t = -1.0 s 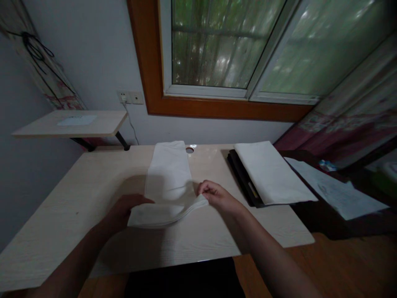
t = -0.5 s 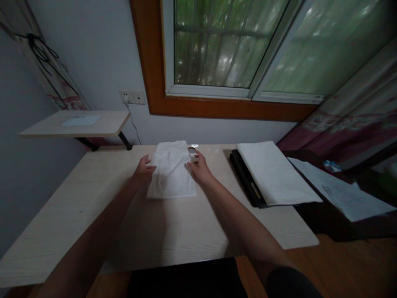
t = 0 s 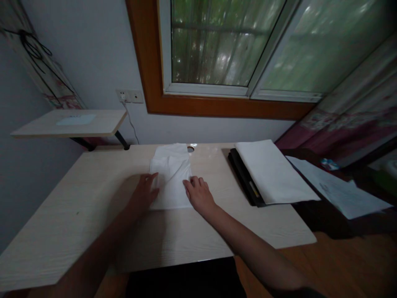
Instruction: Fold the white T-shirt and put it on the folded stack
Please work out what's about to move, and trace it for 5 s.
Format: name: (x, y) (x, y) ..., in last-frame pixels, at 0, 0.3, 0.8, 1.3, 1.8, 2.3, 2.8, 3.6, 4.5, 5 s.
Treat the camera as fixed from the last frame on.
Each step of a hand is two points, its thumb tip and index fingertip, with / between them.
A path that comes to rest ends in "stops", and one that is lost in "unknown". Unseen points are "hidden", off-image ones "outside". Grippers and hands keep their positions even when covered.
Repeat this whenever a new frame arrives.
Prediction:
white T-shirt: (171, 176) (171, 196) (171, 196) (171, 196) (172, 195) (171, 203) (171, 197) (172, 189) (174, 194) (172, 190)
left hand: (156, 189)/(158, 175) (152, 208)/(158, 191) (152, 176)/(150, 171) (150, 173)/(147, 173) (151, 173)/(146, 168) (152, 180)/(150, 168) (150, 168)/(146, 156) (155, 157)/(149, 149) (171, 174)/(174, 165) (158, 174)/(159, 163)
right hand: (187, 189)/(184, 182) (192, 210)/(187, 200) (191, 177)/(193, 173) (191, 172)/(192, 166) (186, 173)/(190, 165) (189, 181)/(186, 175) (193, 169)/(189, 167) (190, 162)/(189, 155) (177, 172)/(175, 163) (192, 169)/(192, 159)

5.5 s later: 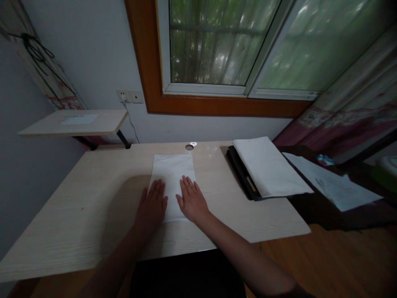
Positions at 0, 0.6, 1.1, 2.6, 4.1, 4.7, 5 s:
white T-shirt: (172, 186) (175, 188) (173, 187) (173, 186) (174, 195) (171, 186) (169, 145)
left hand: (166, 199)/(168, 184) (165, 189)/(170, 178) (169, 169)/(170, 160) (147, 192)/(148, 183) (153, 184)/(145, 178) (154, 170)/(146, 159) (151, 144)/(138, 127)
right hand: (178, 196)/(180, 182) (193, 181)/(190, 171) (177, 167)/(179, 158) (198, 188)/(196, 178) unknown

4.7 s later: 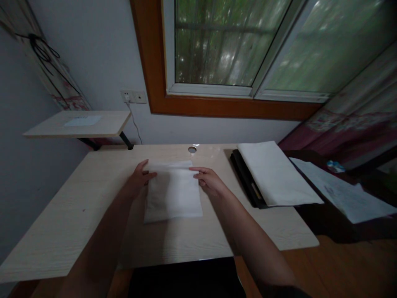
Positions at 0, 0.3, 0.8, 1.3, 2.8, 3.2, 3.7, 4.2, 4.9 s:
white T-shirt: (173, 190) (172, 149) (176, 193) stops
left hand: (156, 173)/(148, 161) (153, 148)/(141, 130) (156, 209)/(150, 186) (162, 194)/(156, 174) (161, 184)/(156, 172) (160, 185)/(164, 172) (172, 194)/(174, 181) (151, 192)/(153, 180) (154, 215)/(165, 205)
right hand: (195, 177)/(190, 169) (200, 149)/(195, 144) (204, 204)/(196, 196) (197, 189)/(195, 177) (196, 182)/(194, 172) (200, 181)/(197, 170) (183, 192)/(184, 177) (202, 195)/(200, 180) (206, 209)/(201, 206)

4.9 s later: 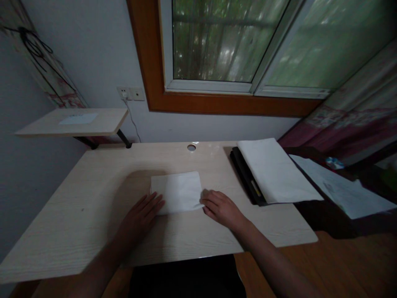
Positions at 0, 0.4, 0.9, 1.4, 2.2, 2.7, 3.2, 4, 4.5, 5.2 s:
white T-shirt: (177, 192) (180, 194) (178, 192) (177, 191) (176, 192) (177, 194) (178, 193) (186, 186) stops
left hand: (153, 214)/(164, 203) (150, 204)/(157, 194) (152, 176)/(154, 169) (173, 189)/(175, 178) (160, 184)/(161, 175) (153, 182)/(156, 180) (151, 181)/(154, 179) (169, 205)/(177, 202) (175, 209)/(185, 203) (174, 207)/(185, 202)
right hand: (205, 207)/(201, 204) (211, 192)/(208, 190) (199, 171)/(197, 167) (181, 187)/(182, 175) (194, 189)/(193, 177) (199, 187)/(195, 183) (186, 203)/(188, 203) (204, 182)/(201, 174) (182, 182)/(183, 171) (193, 171)/(192, 160)

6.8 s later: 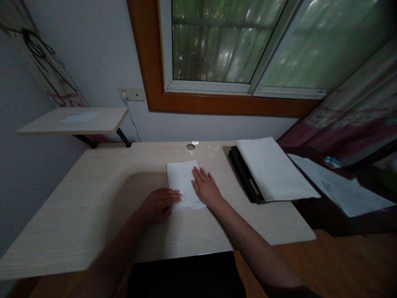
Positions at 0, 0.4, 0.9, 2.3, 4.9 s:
white T-shirt: (185, 184) (185, 184) (186, 184) (184, 186) (266, 151)
left hand: (171, 206)/(183, 201) (180, 216)/(191, 211) (167, 195)/(172, 196) (161, 181)/(162, 175) (158, 180)/(158, 169)

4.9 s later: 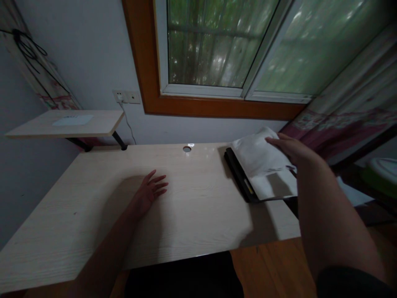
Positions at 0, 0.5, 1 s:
right hand: (270, 136)/(271, 138) (269, 158)/(273, 152) (268, 154)/(269, 148)

